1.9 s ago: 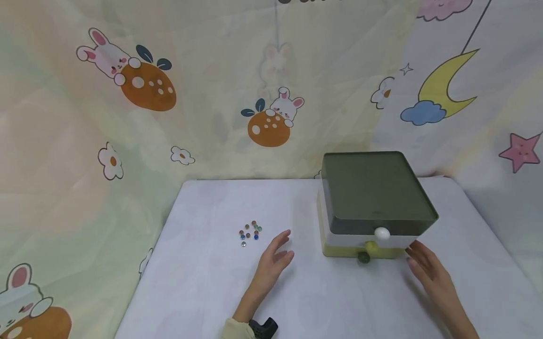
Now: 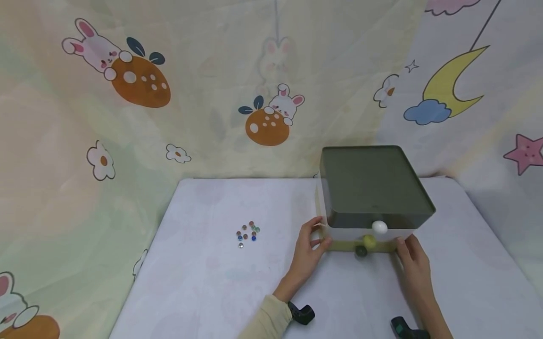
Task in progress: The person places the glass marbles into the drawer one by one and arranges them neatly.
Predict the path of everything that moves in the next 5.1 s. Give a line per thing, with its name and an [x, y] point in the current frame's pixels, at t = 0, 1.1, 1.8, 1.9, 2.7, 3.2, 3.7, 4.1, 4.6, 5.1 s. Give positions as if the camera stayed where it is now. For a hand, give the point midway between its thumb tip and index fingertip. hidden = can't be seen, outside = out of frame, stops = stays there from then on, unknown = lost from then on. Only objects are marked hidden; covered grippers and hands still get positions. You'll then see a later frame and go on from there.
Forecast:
lime green drawer with dark knob: [361, 245] [359, 241] [359, 241] [359, 241] [361, 245] [363, 250] [365, 256] [366, 261] [367, 266] [369, 271]
left hand: [329, 229] [341, 198] [343, 201] [343, 202] [343, 200] [332, 203] [327, 223] [327, 231] [327, 240] [328, 248]
right hand: [405, 232] [394, 245] [365, 246] [363, 246] [363, 257] [365, 269] [367, 282] [368, 291] [369, 305] [369, 315]

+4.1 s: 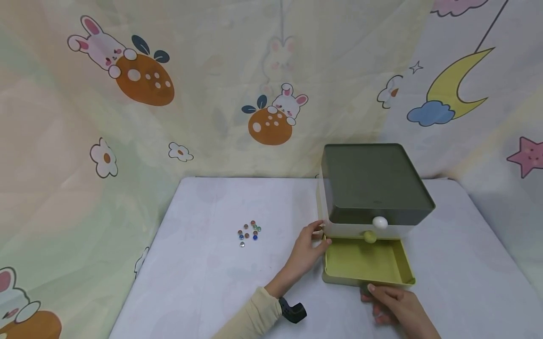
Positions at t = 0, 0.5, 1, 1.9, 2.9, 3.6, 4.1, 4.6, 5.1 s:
lime green drawer with dark knob: [367, 262] [369, 267] [370, 272] stops
left hand: [329, 231] [329, 241] [330, 248] [330, 254] [330, 256] [322, 259] [284, 245] [252, 239] [248, 243]
right hand: [370, 292] [370, 306] [370, 316] unknown

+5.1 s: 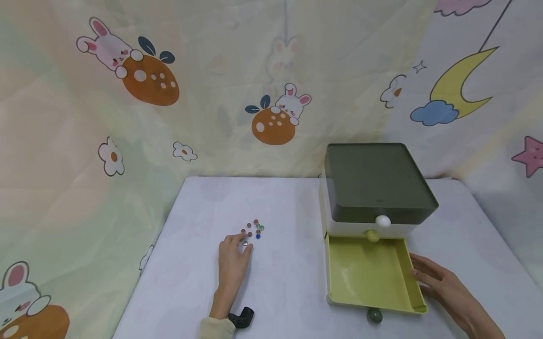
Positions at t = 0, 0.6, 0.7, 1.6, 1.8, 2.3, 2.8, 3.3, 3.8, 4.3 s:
clear glass marble: [245, 243] [245, 243] [245, 243] [268, 237] [277, 238] [305, 241] [336, 253] [364, 271] [378, 286] [373, 296]
left hand: [250, 242] [249, 246] [249, 246] [271, 240] [280, 239] [308, 244] [339, 257] [366, 275] [381, 290] [376, 300]

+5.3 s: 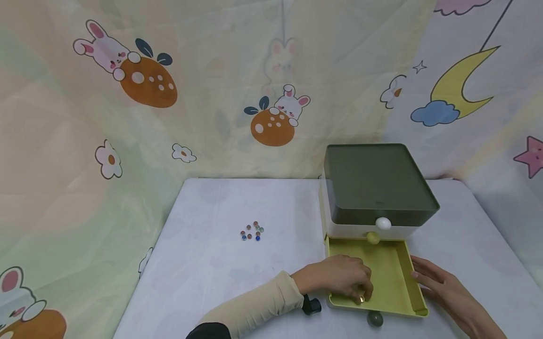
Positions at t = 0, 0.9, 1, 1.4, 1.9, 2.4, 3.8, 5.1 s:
left hand: [366, 307] [357, 273] [348, 267] [323, 252] [289, 238] [265, 229] [250, 235] [244, 240]

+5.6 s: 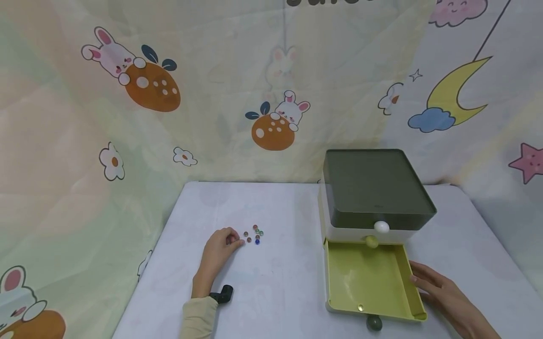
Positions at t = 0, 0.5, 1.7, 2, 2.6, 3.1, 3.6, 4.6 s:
reddish brown glass marble: [240, 238] [241, 234] [273, 238] [281, 240] [297, 242] [314, 246] [338, 257] [365, 269]
left hand: [242, 242] [242, 238] [275, 243] [283, 245] [299, 246] [316, 249] [341, 264] [368, 274]

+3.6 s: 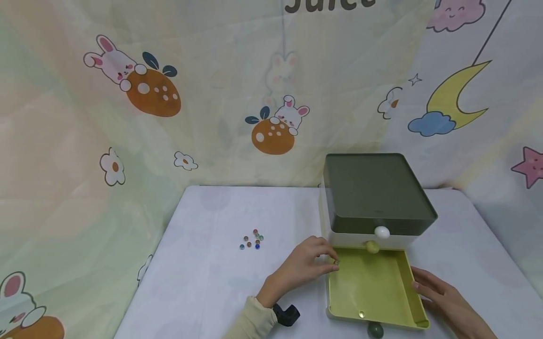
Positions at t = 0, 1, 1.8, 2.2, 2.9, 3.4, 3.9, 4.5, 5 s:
reddish brown glass marble: [337, 262] [364, 274] [363, 277] [362, 278] [360, 285] [374, 315] stops
left hand: [341, 268] [369, 279] [367, 284] [365, 285] [367, 282] [362, 277] [355, 273] [333, 260] [313, 254]

